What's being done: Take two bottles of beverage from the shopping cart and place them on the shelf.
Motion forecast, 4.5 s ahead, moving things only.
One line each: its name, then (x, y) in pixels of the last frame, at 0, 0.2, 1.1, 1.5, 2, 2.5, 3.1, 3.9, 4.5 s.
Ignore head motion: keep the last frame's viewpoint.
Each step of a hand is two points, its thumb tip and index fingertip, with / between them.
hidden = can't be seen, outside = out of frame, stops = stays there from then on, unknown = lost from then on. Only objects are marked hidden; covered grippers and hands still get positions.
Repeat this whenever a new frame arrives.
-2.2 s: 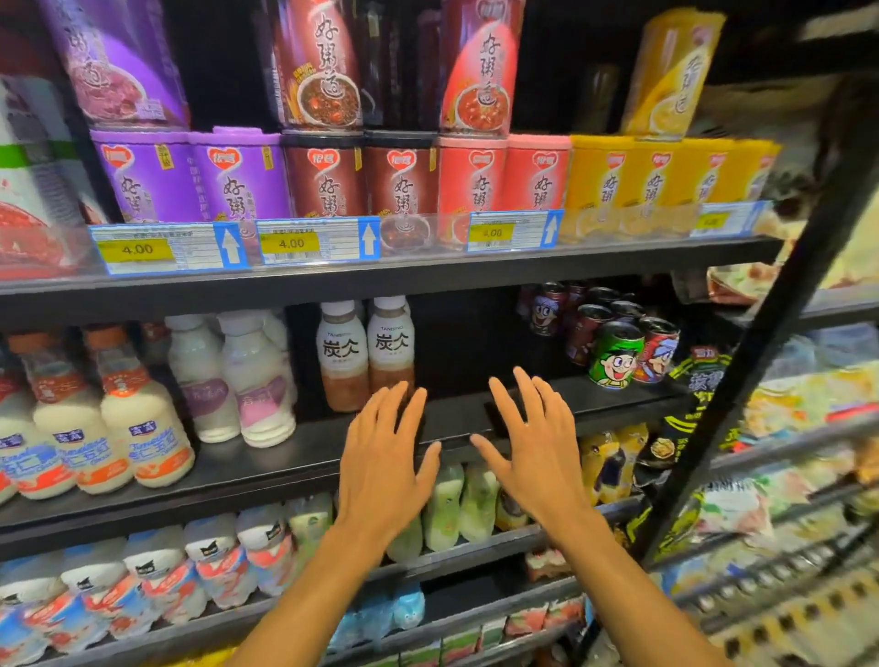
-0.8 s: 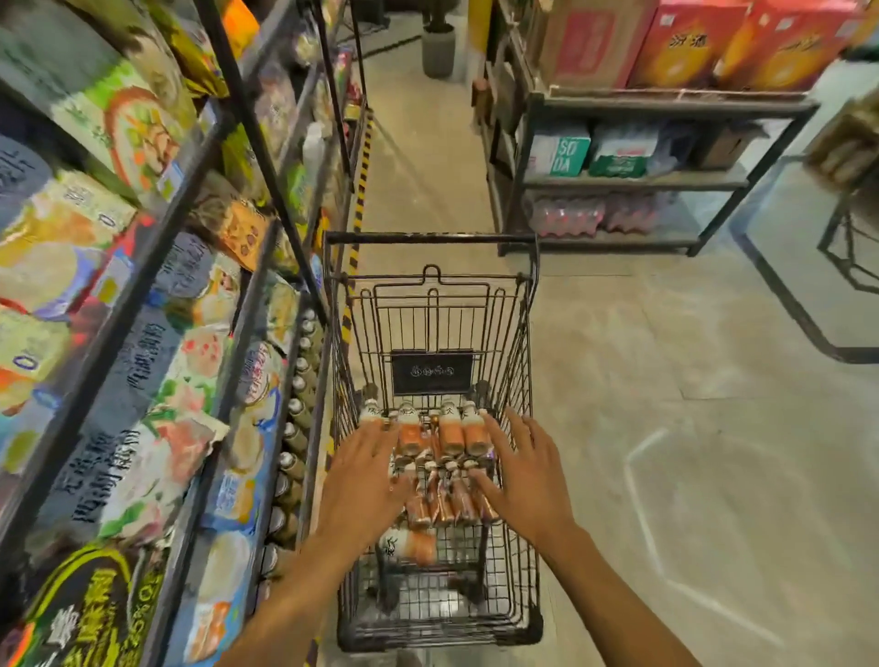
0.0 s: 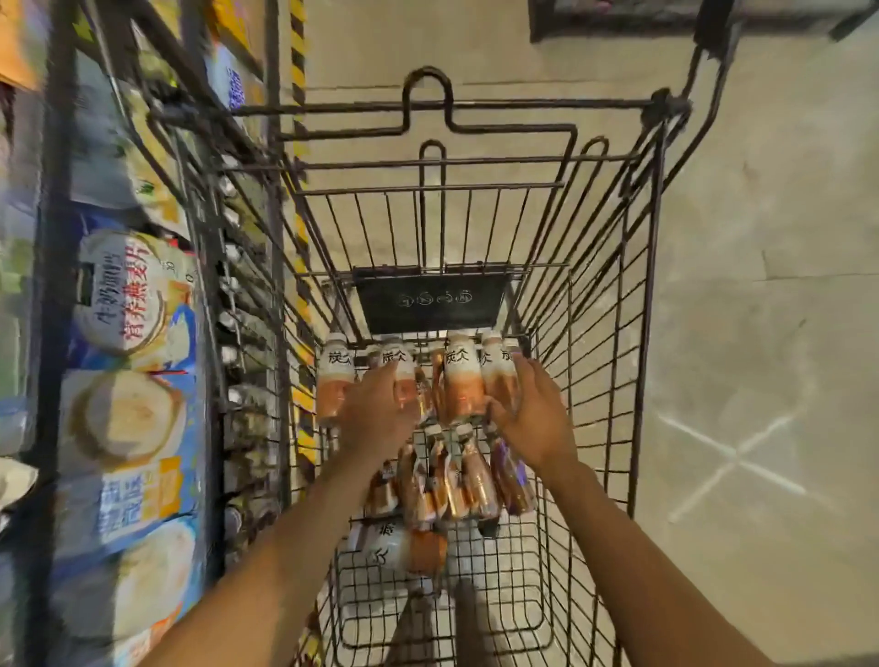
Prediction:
white and orange coffee bottle: (398, 375) (400, 376) (404, 419) (351, 573) outside hidden hidden hidden hidden
white and orange coffee bottle: (499, 371) (496, 372) (497, 397) (499, 494) outside hidden hidden hidden hidden
left hand: (419, 398)/(399, 363) (415, 384)/(394, 350) (422, 427)/(387, 385) (372, 629)/(323, 490) unknown
right hand: (488, 401)/(515, 354) (486, 373)/(499, 361) (503, 407)/(496, 383) (489, 599)/(509, 478) outside unknown

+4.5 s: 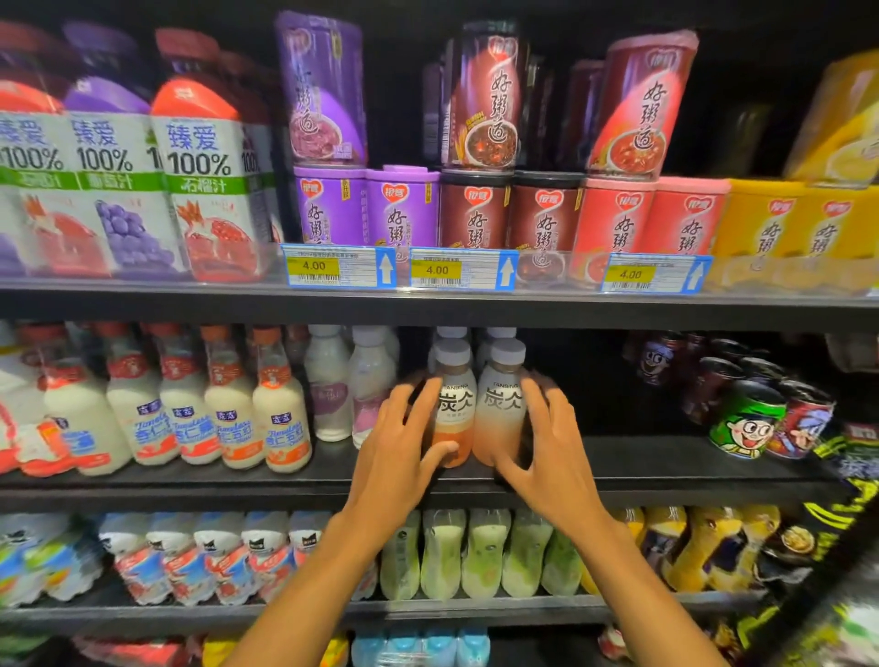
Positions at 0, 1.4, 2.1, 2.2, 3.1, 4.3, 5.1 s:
left hand: (455, 443)/(436, 382) (647, 626)/(653, 546) outside outside outside outside outside
right hand: (494, 450)/(520, 379) (741, 637)/(798, 578) outside outside outside outside outside

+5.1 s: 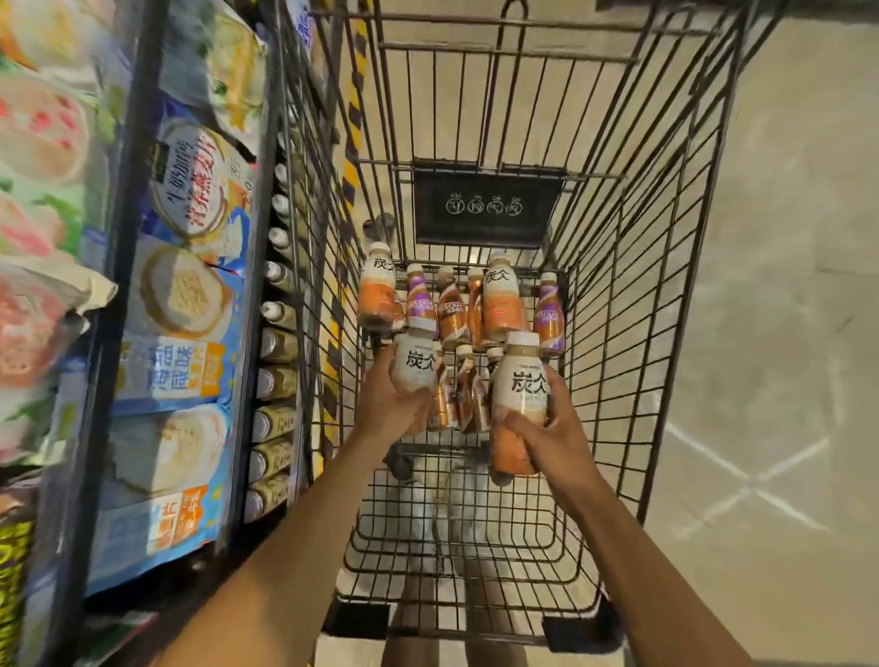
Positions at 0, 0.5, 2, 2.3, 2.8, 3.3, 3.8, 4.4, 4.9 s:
white and orange coffee bottle: (413, 374) (371, 443) hidden hidden hidden hidden hidden hidden hidden
white and orange coffee bottle: (518, 404) (514, 433) hidden hidden hidden hidden hidden hidden hidden
left hand: (436, 391)/(415, 347) (389, 517)/(350, 384) unknown
right hand: (497, 412)/(531, 362) (504, 487)/(545, 354) unknown

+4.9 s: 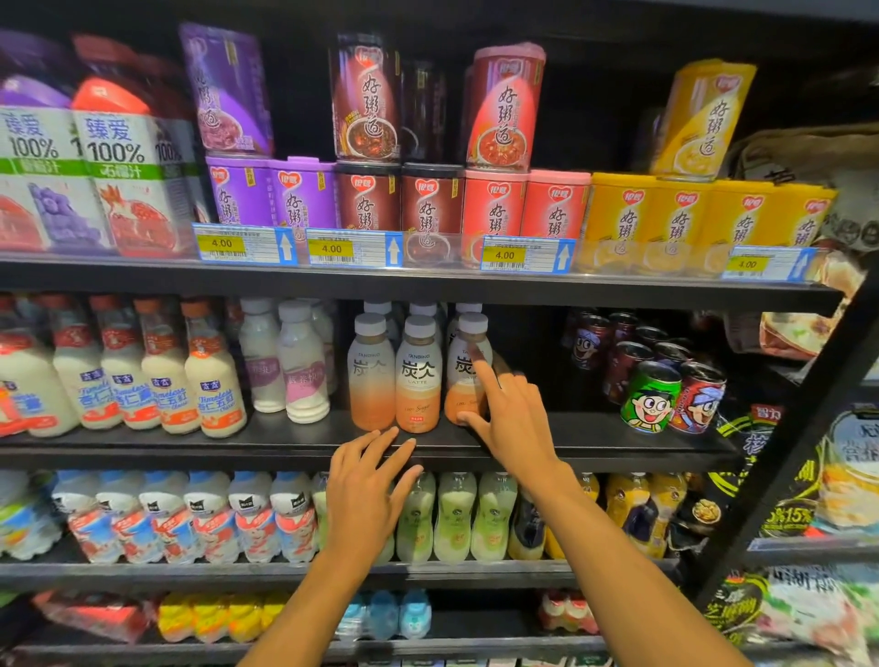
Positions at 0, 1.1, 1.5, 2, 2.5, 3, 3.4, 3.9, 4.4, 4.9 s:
left hand: (415, 466)/(405, 444) outside outside outside outside outside outside outside outside outside
right hand: (459, 419)/(479, 355) outside outside outside outside outside outside outside outside outside

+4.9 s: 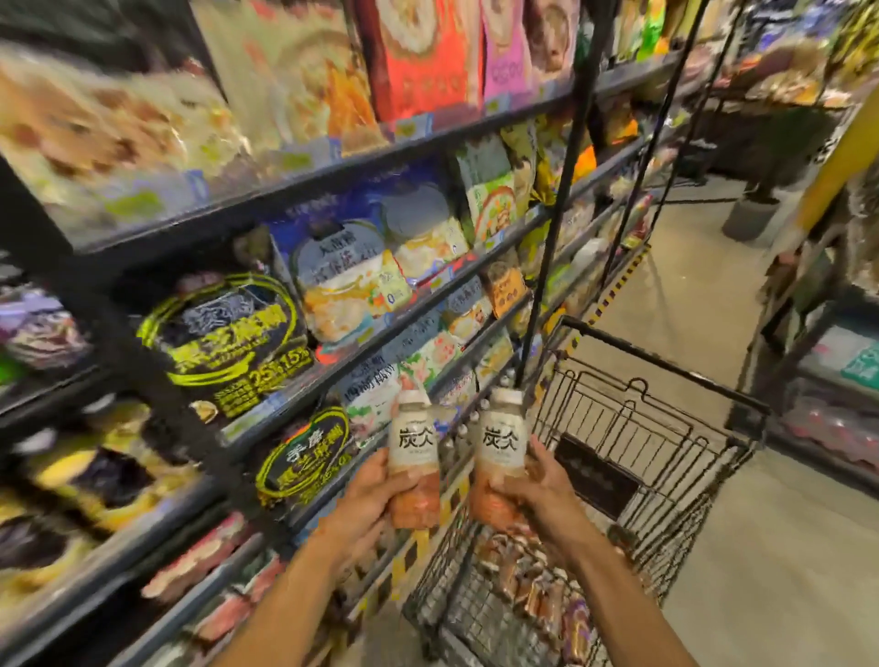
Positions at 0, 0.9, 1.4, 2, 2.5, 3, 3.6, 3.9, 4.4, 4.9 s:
white and orange coffee bottle: (413, 459) outside outside outside outside outside outside outside outside outside
white and orange coffee bottle: (499, 457) outside outside outside outside hidden hidden hidden hidden hidden
left hand: (432, 482)/(420, 454) outside unknown
right hand: (488, 494)/(510, 434) outside outside outside outside outside outside outside outside outside

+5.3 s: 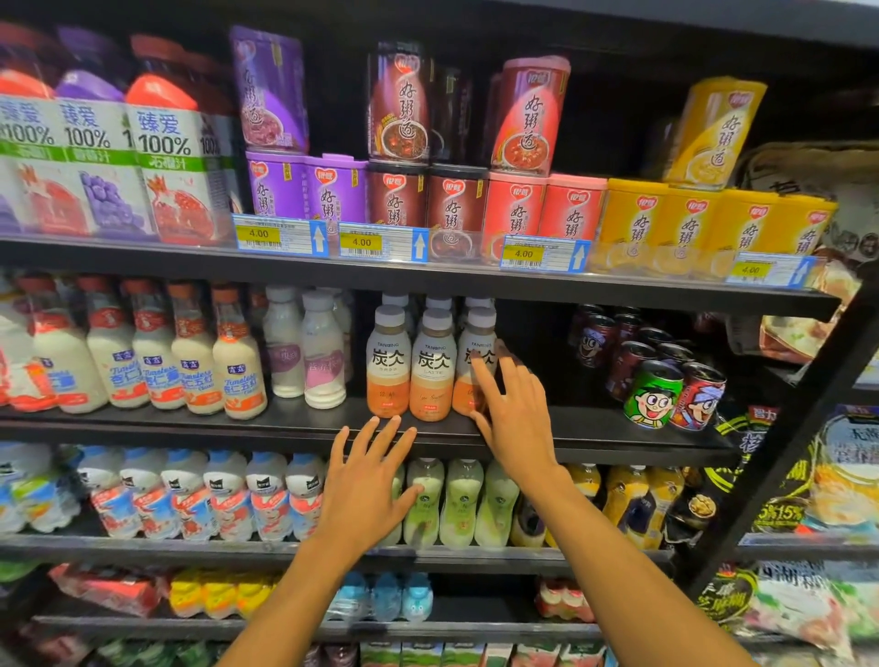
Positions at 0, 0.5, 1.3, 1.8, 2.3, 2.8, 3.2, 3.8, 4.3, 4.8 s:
brown Nescafe bottle: hidden hidden hidden hidden outside outside outside outside outside (838, 623)
left hand: (421, 486)/(408, 431) (475, 515)/(478, 468) outside outside outside outside outside outside outside outside/(818, 611)
right hand: (476, 416)/(483, 358) (547, 465)/(571, 413) outside outside outside outside outside outside outside outside

